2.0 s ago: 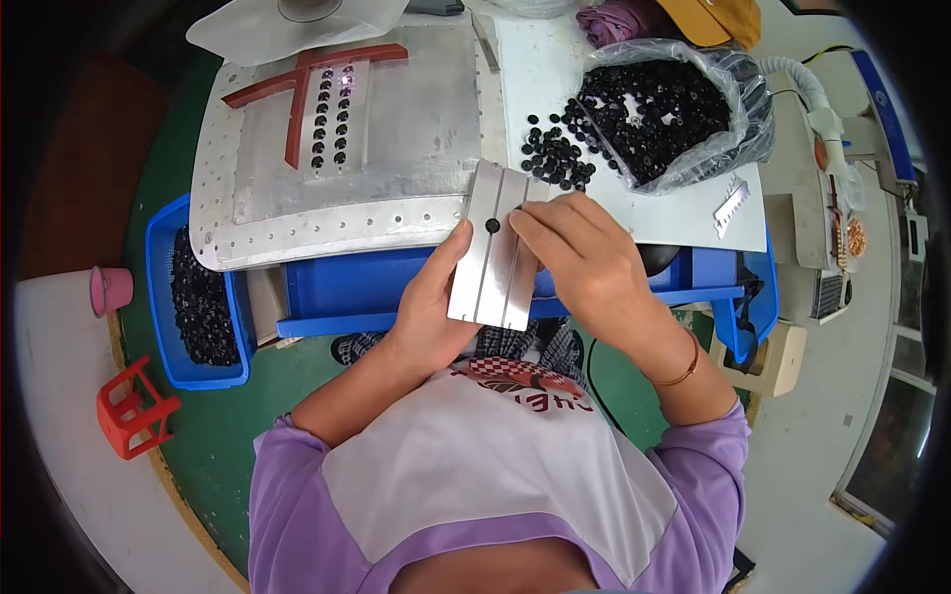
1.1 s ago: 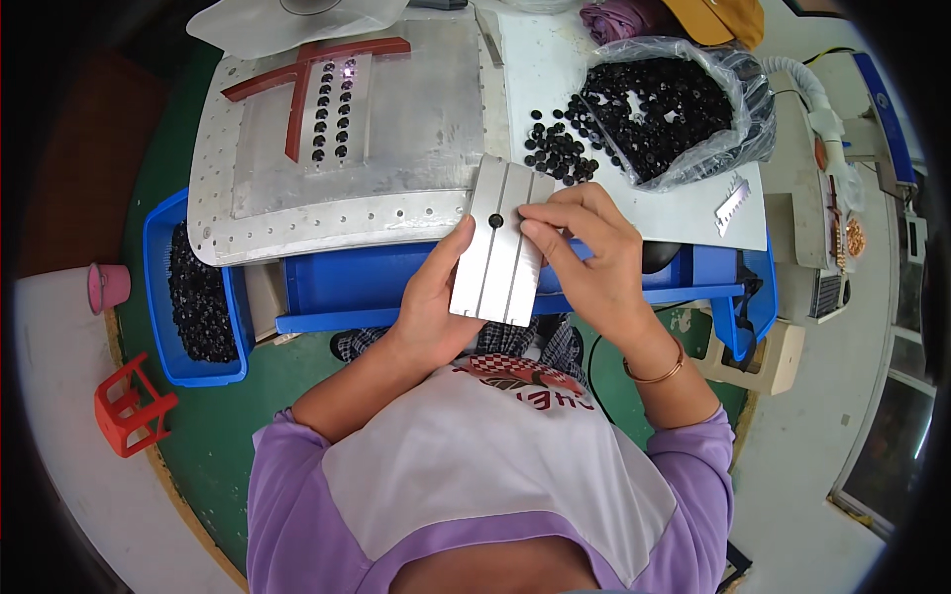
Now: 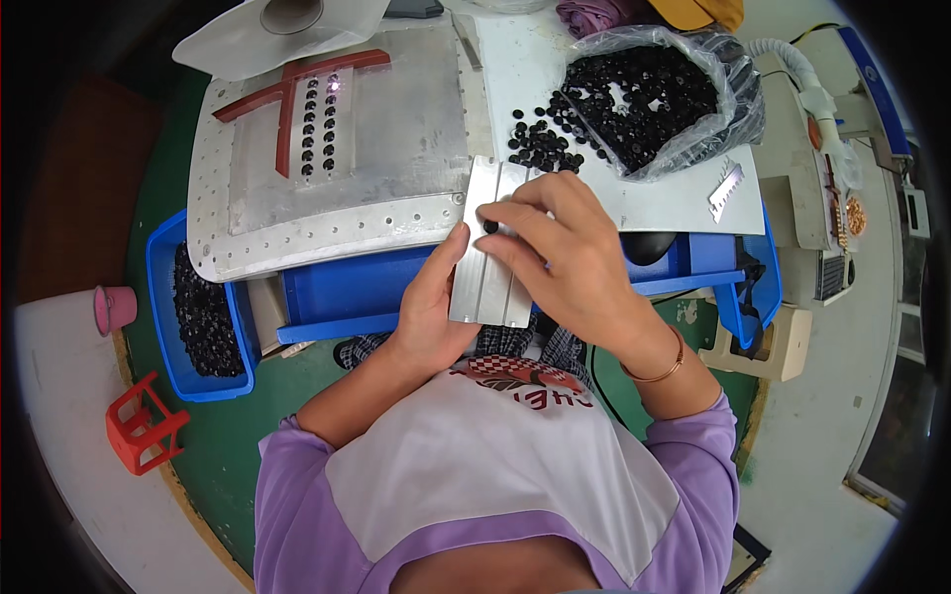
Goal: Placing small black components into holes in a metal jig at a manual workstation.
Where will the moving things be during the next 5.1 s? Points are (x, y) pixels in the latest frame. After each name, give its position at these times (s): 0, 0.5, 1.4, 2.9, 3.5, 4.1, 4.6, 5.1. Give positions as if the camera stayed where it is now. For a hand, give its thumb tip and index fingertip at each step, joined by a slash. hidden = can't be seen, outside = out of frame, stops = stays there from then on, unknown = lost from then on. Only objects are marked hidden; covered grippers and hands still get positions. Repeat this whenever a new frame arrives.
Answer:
grooved metal jig plate: (496, 244) (472, 257) (476, 242) (497, 236) (486, 235) (483, 235) stops
small black button: (490, 226) (494, 189) hidden (519, 197) (501, 222) stops
small black button: hidden hidden (494, 216) (517, 214) (499, 237) stops
left hand: (445, 227)/(502, 217) (429, 224)/(477, 222) (439, 216)/(487, 205) (453, 216)/(517, 211) (439, 212)/(499, 208) (435, 213)/(495, 207) (441, 218)/(497, 212) (430, 214)/(489, 207)
right hand: (497, 246)/(500, 218) (492, 206)/(510, 178) (543, 171)/(552, 168) (553, 194)/(550, 178) (545, 115)/(539, 103) (516, 187)/(521, 179) (531, 181)/(526, 166) (535, 109)/(527, 97)

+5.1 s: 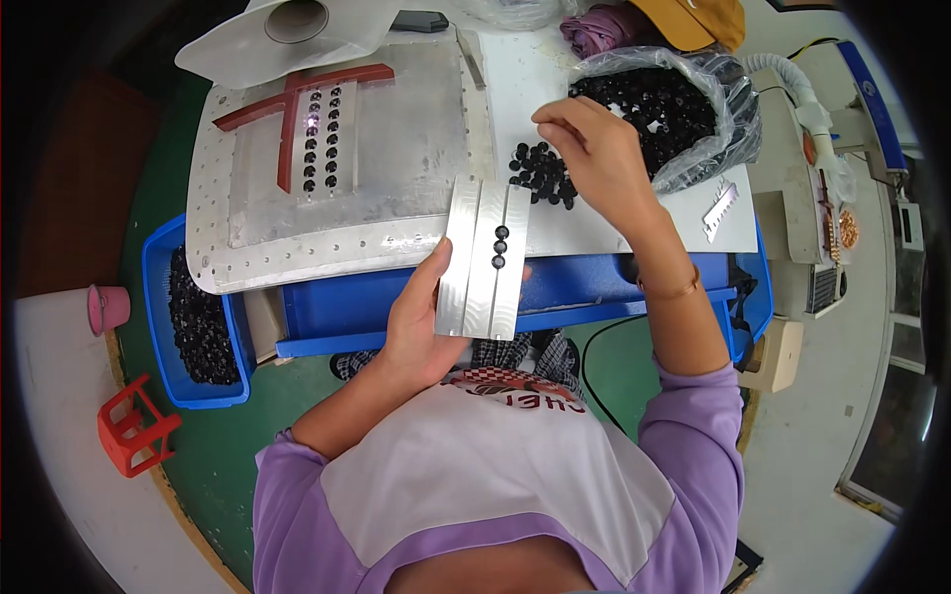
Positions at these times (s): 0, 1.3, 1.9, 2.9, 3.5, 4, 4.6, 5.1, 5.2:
small black button: (501, 247) (508, 254) (510, 254) (498, 270) (506, 270) (502, 272) stops
small black button: (498, 261) (507, 267) (508, 269) (497, 285) (503, 284) (501, 286) stops
small black button: (502, 232) (511, 239) (513, 239) (501, 255) (508, 255) (505, 259) stops
small black button: hidden hidden (518, 220) (503, 240) (511, 240) (506, 244) stops
small black button: hidden hidden hidden (541, 168) (512, 210) (509, 220) (497, 235) stops
right hand: (545, 132)/(538, 120) (520, 230)/(525, 221) (543, 221)/(539, 209) (549, 174)/(540, 163) (533, 219)/(528, 208) (525, 226)/(516, 213) (544, 164)/(537, 148) (544, 184)/(539, 170) (548, 193)/(540, 172)

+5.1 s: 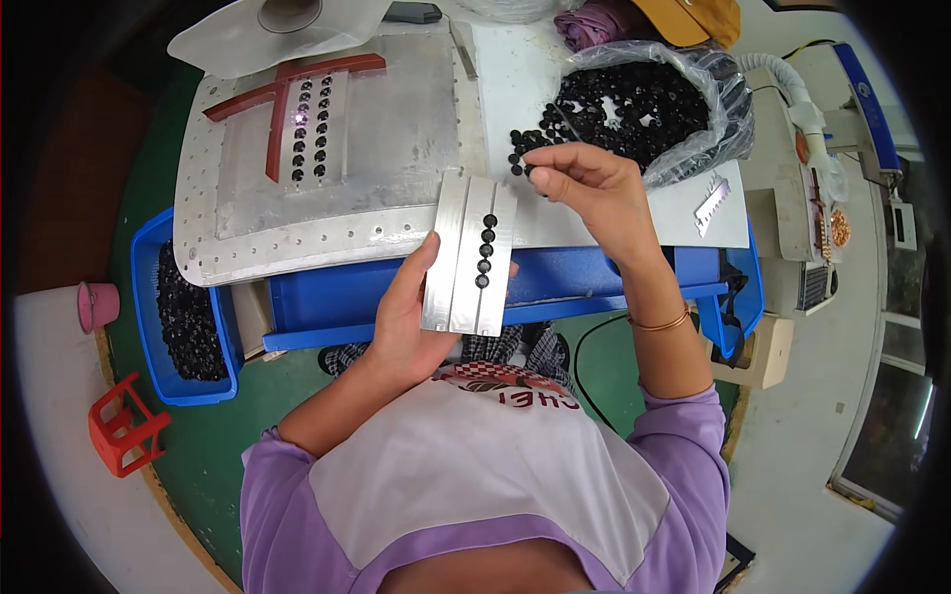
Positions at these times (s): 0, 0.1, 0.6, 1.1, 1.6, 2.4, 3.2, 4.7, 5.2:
small black button: (484, 266) (487, 267) (495, 274) (496, 273) (492, 275) (488, 274) (495, 274) (491, 289) (490, 287)
small black button: (481, 281) (485, 282) (493, 289) (495, 286) (490, 291) (485, 288) (493, 287) (489, 304) (487, 302)
small black button: (486, 251) (490, 252) (498, 259) (499, 257) (495, 262) (489, 259) (498, 259) (494, 276) (492, 274)
small black button: (487, 236) (492, 237) (500, 244) (501, 243) (497, 248) (493, 245) (499, 244) (496, 262) (494, 259)
small black button: (490, 221) (493, 223) (502, 229) (504, 228) (499, 234) (494, 231) (503, 230) (499, 249) (496, 245)
small black button: (529, 169) (529, 176) (530, 191) (516, 205) (501, 219) (497, 214) (504, 215) (501, 235) (498, 232)
small black button: hidden hidden hidden hidden hidden (536, 133) hidden (504, 221) (501, 218)
left hand: (428, 232)/(486, 225) (432, 233)/(487, 226) (441, 237)/(497, 230) (442, 238)/(499, 232) (441, 241)/(500, 239) (434, 239)/(492, 233) (442, 237)/(500, 232) stops
right hand: (535, 175)/(529, 161) (539, 184)/(530, 164) (538, 196)/(528, 178) (525, 213)/(513, 203) (534, 149)/(525, 129) (536, 143)/(532, 123) (523, 199)/(521, 191) (523, 227)/(517, 207) (514, 202)/(508, 199)

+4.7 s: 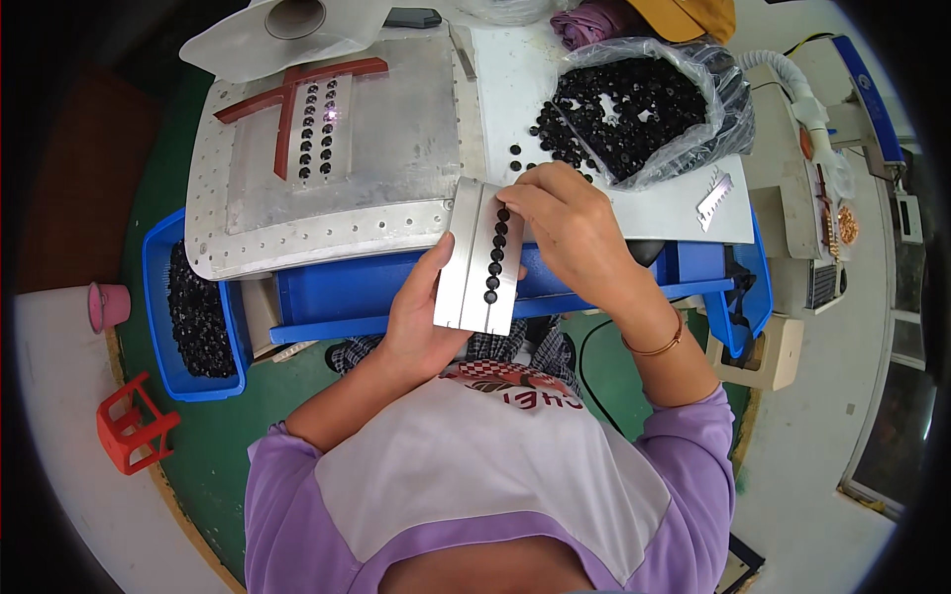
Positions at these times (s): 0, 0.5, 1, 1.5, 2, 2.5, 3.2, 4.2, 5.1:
small black button: (492, 282) (492, 280) (490, 280) (487, 285) (490, 283) (485, 292) (485, 296) (490, 312) (485, 309)
small black button: (490, 297) (488, 295) (486, 295) (485, 298) (489, 296) (484, 306) (483, 311) (487, 325) (482, 324)
small black button: (495, 269) (493, 267) (492, 267) (489, 270) (491, 269) (487, 277) (485, 282) (492, 298) (488, 295)
small black button: (496, 255) (495, 253) (494, 254) (491, 255) (491, 255) (488, 263) (487, 268) (496, 285) (490, 282)
small black button: (499, 242) (497, 239) (495, 239) (493, 242) (493, 237) (489, 238) (488, 245) (502, 263) (496, 260)
small black button: (501, 229) (499, 226) (497, 226) (495, 228) (494, 223) (490, 225) (491, 232) (504, 250) (499, 246)
small black button: (504, 215) (501, 213) (499, 214) (497, 215) (493, 209) (491, 212) (491, 219) (508, 237) (502, 233)
small black button: hidden hidden (503, 198) (499, 197) (494, 196) (492, 199) (492, 206) (512, 223) (506, 222)
left hand: (444, 234)/(502, 233) (441, 232)/(499, 232) (440, 231)/(497, 229) (446, 236)/(489, 224) (468, 246)/(482, 225) (476, 242)/(481, 225) (479, 248)/(487, 229) (497, 267)/(501, 244) (494, 266)/(497, 250)
right hand: (522, 220)/(515, 201) (513, 195)/(508, 194) (522, 203)/(510, 190) (537, 194)/(527, 180) (516, 262)/(506, 248) (523, 245)/(508, 236) (525, 215)/(507, 199) (524, 156)/(514, 142) (542, 189)/(532, 176)

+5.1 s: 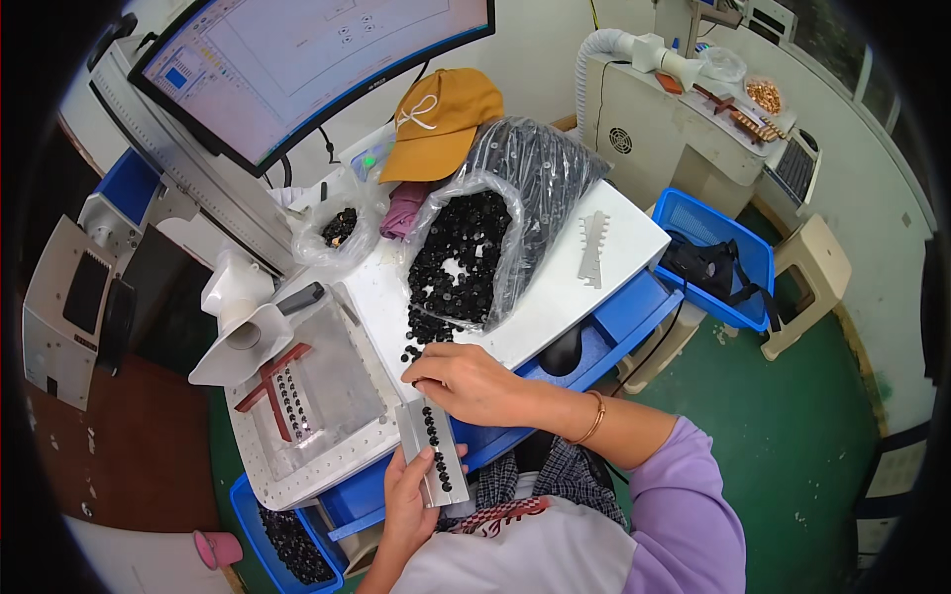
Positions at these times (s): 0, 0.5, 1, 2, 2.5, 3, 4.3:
small black button: hidden hidden (415, 379) (415, 451) (419, 449) (422, 451) (429, 451)
left hand: (428, 448)/(436, 432) (438, 440)/(445, 422) (380, 437)/(426, 412) (384, 442)/(428, 419) (388, 440)/(428, 415) (389, 441)/(432, 419) (401, 443)/(434, 425)
right hand: (422, 384)/(411, 379) (447, 363)/(434, 358) (422, 383)/(412, 371) (418, 385)/(397, 378) (409, 346)/(409, 340) (423, 368)/(416, 354) (431, 451)/(408, 440)

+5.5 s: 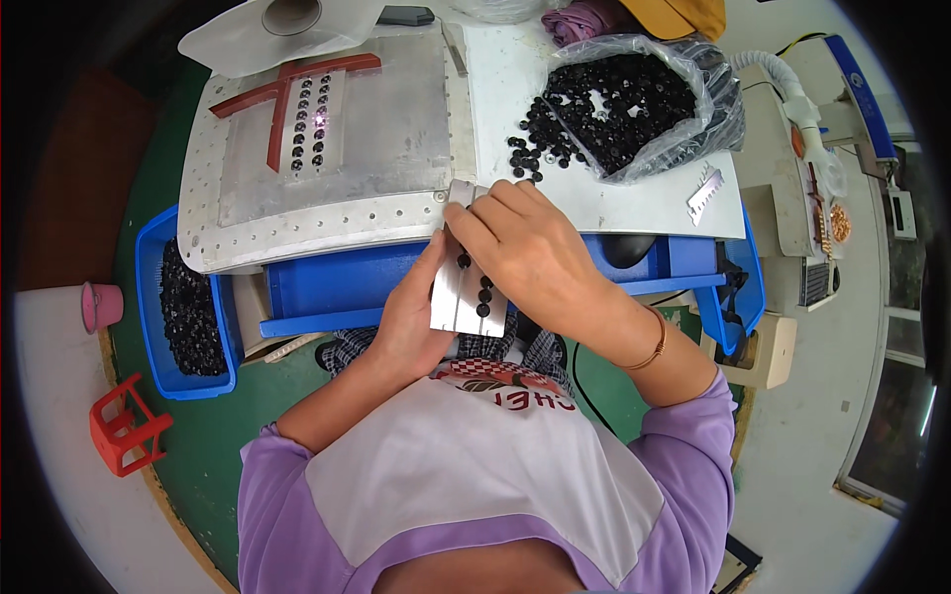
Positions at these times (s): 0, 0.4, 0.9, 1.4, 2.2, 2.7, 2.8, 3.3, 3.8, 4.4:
small black button: hidden hidden hidden hidden (470, 207) (472, 203) (471, 208) (465, 218) (458, 228) (458, 228)
right hand: (480, 254)/(460, 216) (561, 158)/(552, 145) (503, 195)/(504, 186) (483, 209)/(481, 201) (543, 153)/(542, 148) (493, 186)/(483, 177) (490, 201)/(476, 186) (479, 240)/(459, 210) (549, 141)/(545, 132) (499, 175)/(490, 164)

